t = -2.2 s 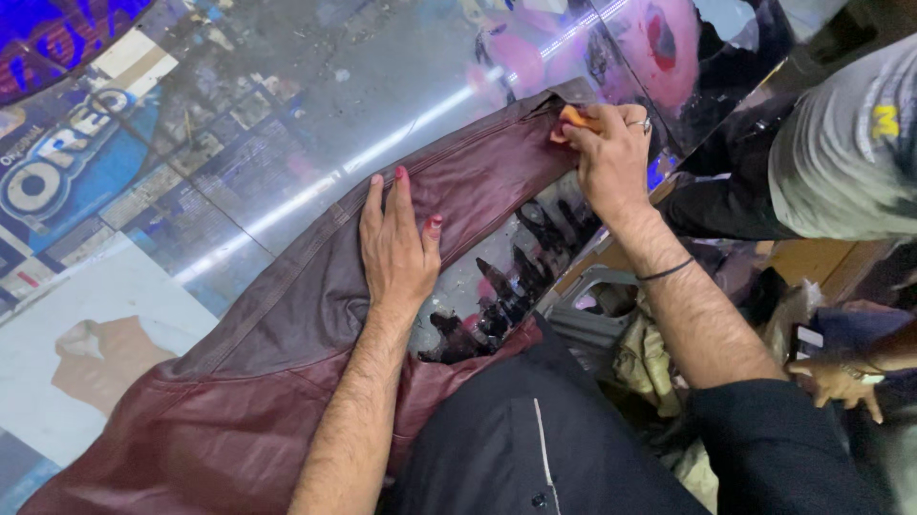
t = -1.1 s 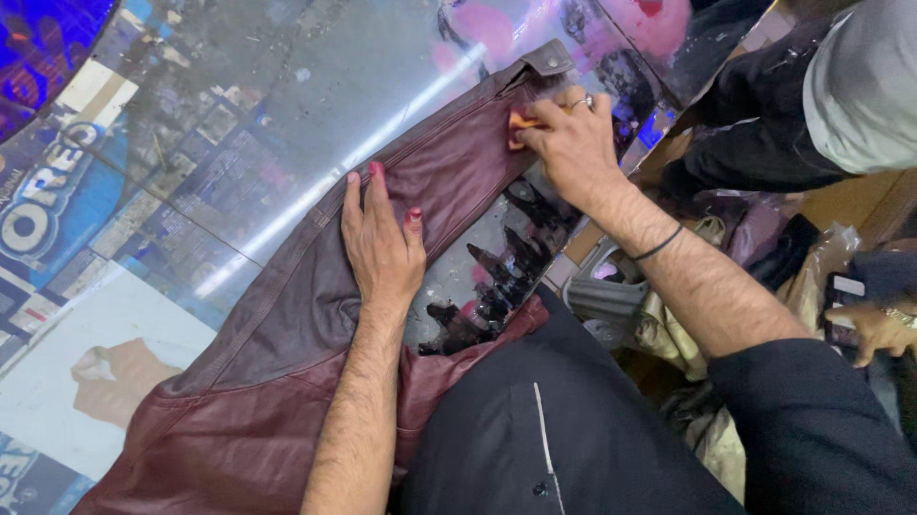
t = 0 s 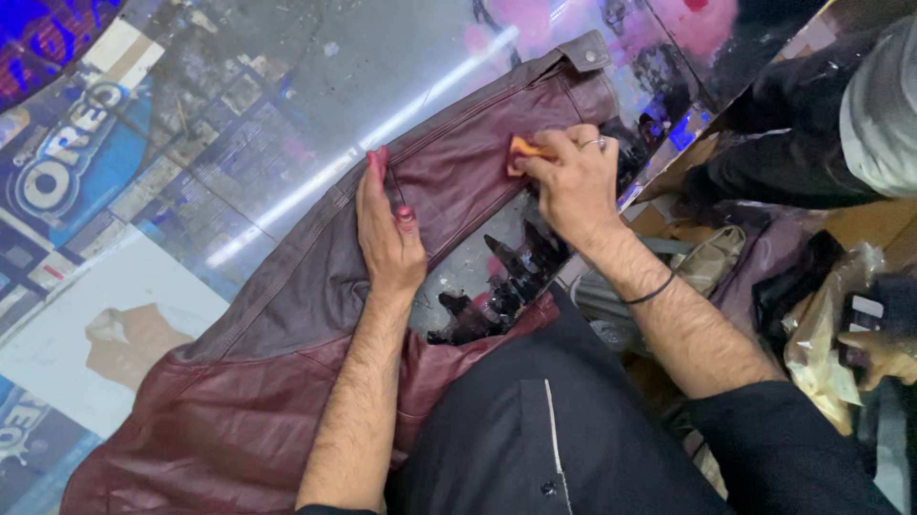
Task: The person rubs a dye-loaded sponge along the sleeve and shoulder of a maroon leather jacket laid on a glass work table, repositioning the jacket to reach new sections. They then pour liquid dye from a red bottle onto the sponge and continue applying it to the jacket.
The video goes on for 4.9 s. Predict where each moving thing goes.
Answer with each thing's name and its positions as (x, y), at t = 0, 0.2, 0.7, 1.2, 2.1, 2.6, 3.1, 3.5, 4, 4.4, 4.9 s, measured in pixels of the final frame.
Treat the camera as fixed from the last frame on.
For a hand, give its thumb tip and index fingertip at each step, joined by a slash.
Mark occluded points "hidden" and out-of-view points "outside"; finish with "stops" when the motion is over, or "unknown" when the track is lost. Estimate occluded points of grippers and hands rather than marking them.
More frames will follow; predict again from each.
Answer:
maroon leather jacket: (287, 379) (286, 382) (291, 384) (287, 381) (296, 379) (295, 371) (429, 200) (431, 181) (419, 161) (433, 140) (496, 157)
orange sponge stained with red dye: (523, 153) (469, 202) (425, 219) (499, 195) (487, 122) (599, 108) (584, 59) (595, 112) (585, 136) (578, 144) (580, 143)
left hand: (407, 210)/(367, 151) (367, 220)/(333, 155) (335, 227)/(313, 156) (349, 232)/(328, 157) (415, 219)/(382, 154) (407, 217)/(378, 154) (395, 213)/(364, 156) (393, 184)/(365, 155) (527, 138)/(539, 127) (539, 110)/(560, 82) (566, 87)/(563, 69)
right hand: (532, 179)/(513, 171) (492, 215)/(467, 213) (446, 232)/(426, 226) (517, 209)/(493, 204) (487, 135)/(488, 110) (591, 132)/(590, 111) (581, 91)/(567, 69) (598, 137)/(603, 111) (609, 145)/(610, 115) (595, 146)/(601, 115) (601, 150)/(605, 120)

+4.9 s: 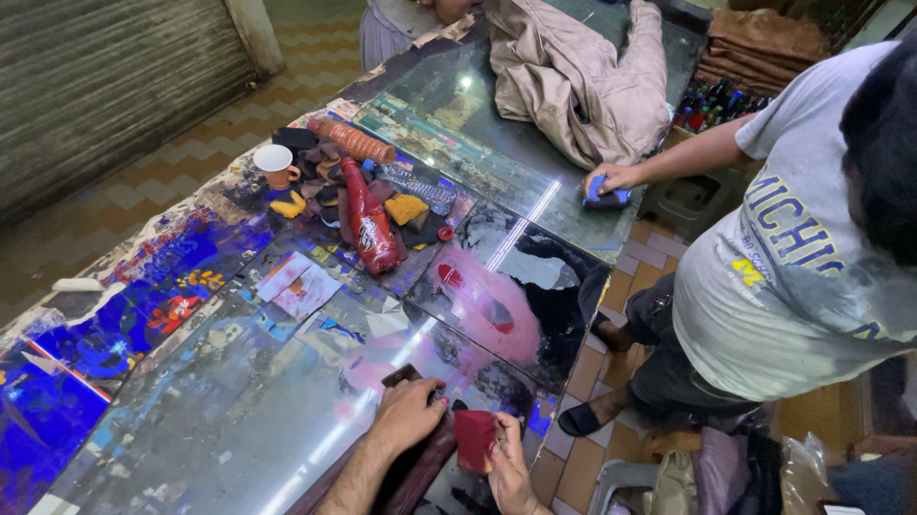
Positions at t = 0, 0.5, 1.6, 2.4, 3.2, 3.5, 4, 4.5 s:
maroon leather jacket: (401, 479) (404, 475) (403, 457) (390, 471) (394, 495) outside outside outside
orange sponge stained with red dye: (476, 438) (474, 434) (469, 425) (467, 430) (507, 425) (536, 418) (472, 421) (448, 397)
left hand: (443, 402)/(440, 386) (449, 409)/(445, 400) (444, 396)/(441, 390) (441, 398)/(439, 392) (468, 401)/(465, 401) (476, 398)/(472, 394) (480, 392)/(479, 384) (482, 387)/(482, 388)
right hand: (492, 440)/(491, 410) (493, 437)/(492, 407) (480, 425)/(481, 395) (473, 429)/(475, 398) (529, 422)/(518, 398) (562, 420)/(532, 403) (485, 440)/(468, 417) (463, 418)/(442, 417)

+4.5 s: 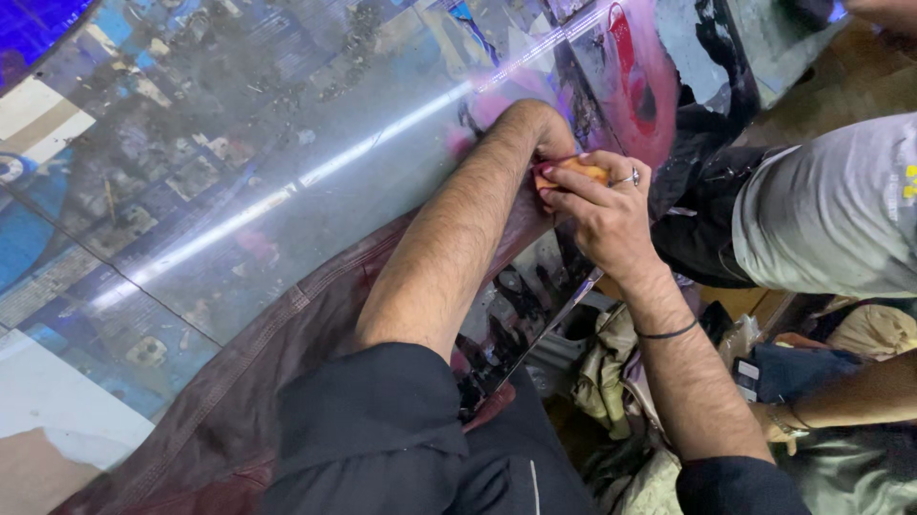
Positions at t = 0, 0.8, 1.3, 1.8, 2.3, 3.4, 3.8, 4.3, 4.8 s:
maroon leather jacket: (265, 372) (262, 383) (265, 385) (265, 386) (263, 388) (240, 455) (243, 453) (288, 476) (253, 470)
orange sponge stained with red dye: (566, 177) (576, 209) (572, 213) (584, 192) (585, 223) (524, 213) (551, 167) (562, 207) (512, 212)
left hand: (570, 181)/(562, 182) (573, 187)/(567, 191) (573, 184)/(568, 190) (571, 180)/(568, 187) (568, 171)/(566, 172) (419, 309)/(404, 264) (416, 317)/(395, 263) (221, 387)/(156, 374) (102, 417)/(52, 438)
right hand: (570, 206)/(550, 196) (583, 234)/(558, 223) (590, 236)/(566, 219) (566, 203)/(571, 178) (569, 229)/(577, 209) (536, 237)/(519, 220) (544, 189)/(534, 180) (564, 226)/(597, 182) (514, 229)/(515, 189)

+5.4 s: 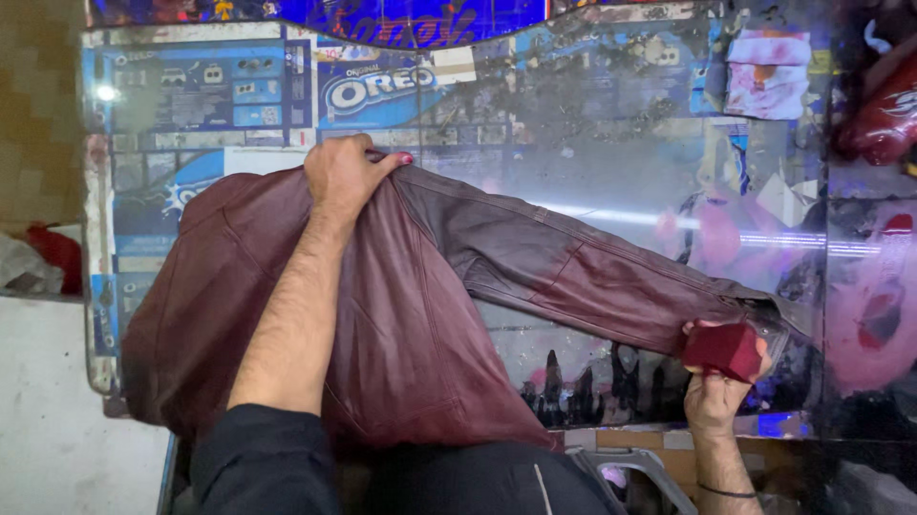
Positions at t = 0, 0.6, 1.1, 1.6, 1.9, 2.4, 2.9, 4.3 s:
maroon leather jacket: (394, 293) (393, 268) (378, 279) (354, 290) (376, 285) (377, 287) (368, 279) (397, 257)
orange sponge stained with red dye: (724, 351) (751, 383) (785, 359) (778, 388) (774, 397) (804, 460) (624, 266) (862, 329)
left hand: (413, 157)/(372, 153) (418, 169)/(400, 149) (459, 295)/(462, 260) (423, 296)/(430, 261) (475, 279)/(487, 262) (476, 311)/(518, 255) (458, 287)/(487, 209) (441, 218)/(438, 166)
right hand: (716, 367)/(758, 335) (729, 404)/(791, 381) (780, 376)/(831, 354) (773, 405)/(810, 382) (764, 417)/(812, 394) (790, 483)/(816, 423) (636, 275)/(615, 236) (882, 317)/(899, 301)

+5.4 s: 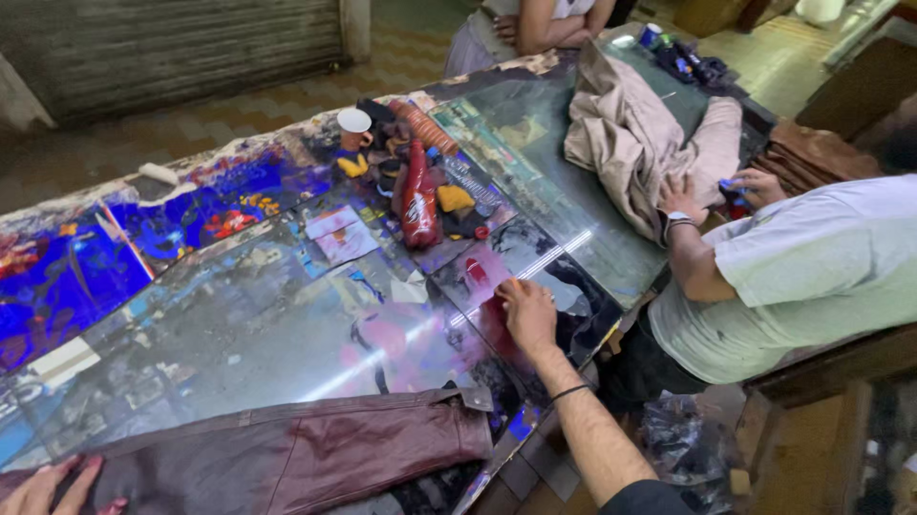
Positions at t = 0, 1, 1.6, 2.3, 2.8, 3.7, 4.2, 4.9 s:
maroon leather jacket: (215, 465) outside outside outside outside stops
orange sponge stained with red dye: (497, 312) (381, 400) (330, 449) (328, 422) (307, 425) (383, 413) (249, 429) (290, 421)
left hand: (128, 473)/(105, 432) (179, 490)/(132, 438) (250, 466)/(241, 403) (261, 488)/(233, 398) (264, 487)/(241, 399) (264, 470)/(244, 396) (234, 471)/(219, 386) (236, 471)/(209, 382)
right hand: (509, 307)/(504, 291) (400, 408)/(396, 384) (333, 457)/(343, 426) (325, 426)/(327, 419) (320, 427)/(320, 415) (371, 410)/(382, 396) (253, 436)/(254, 427) (295, 420)/(306, 418)

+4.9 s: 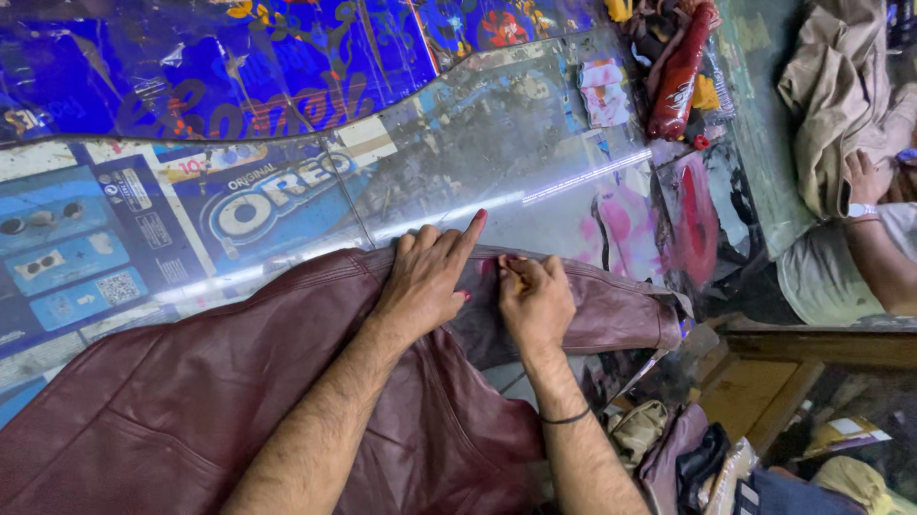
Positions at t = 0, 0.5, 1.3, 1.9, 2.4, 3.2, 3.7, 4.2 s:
maroon leather jacket: (365, 372) (358, 370) stops
orange sponge stained with red dye: (509, 266) (552, 271) (447, 269) (487, 257) (505, 264) (518, 275) (559, 279) (565, 286)
left hand: (463, 296)/(477, 210) (461, 297)/(478, 212) (428, 287)/(458, 203) (431, 298)/(458, 203) (424, 296)/(457, 206) (452, 304)/(464, 215) (452, 304)/(463, 216) (436, 290)/(450, 214)
right hand: (517, 268)/(523, 269) (536, 267)/(546, 264) (460, 267)/(464, 263) (479, 259)/(481, 255) (506, 262)/(512, 261) (519, 273)/(524, 268) (548, 277)/(558, 274) (560, 283)/(575, 269)

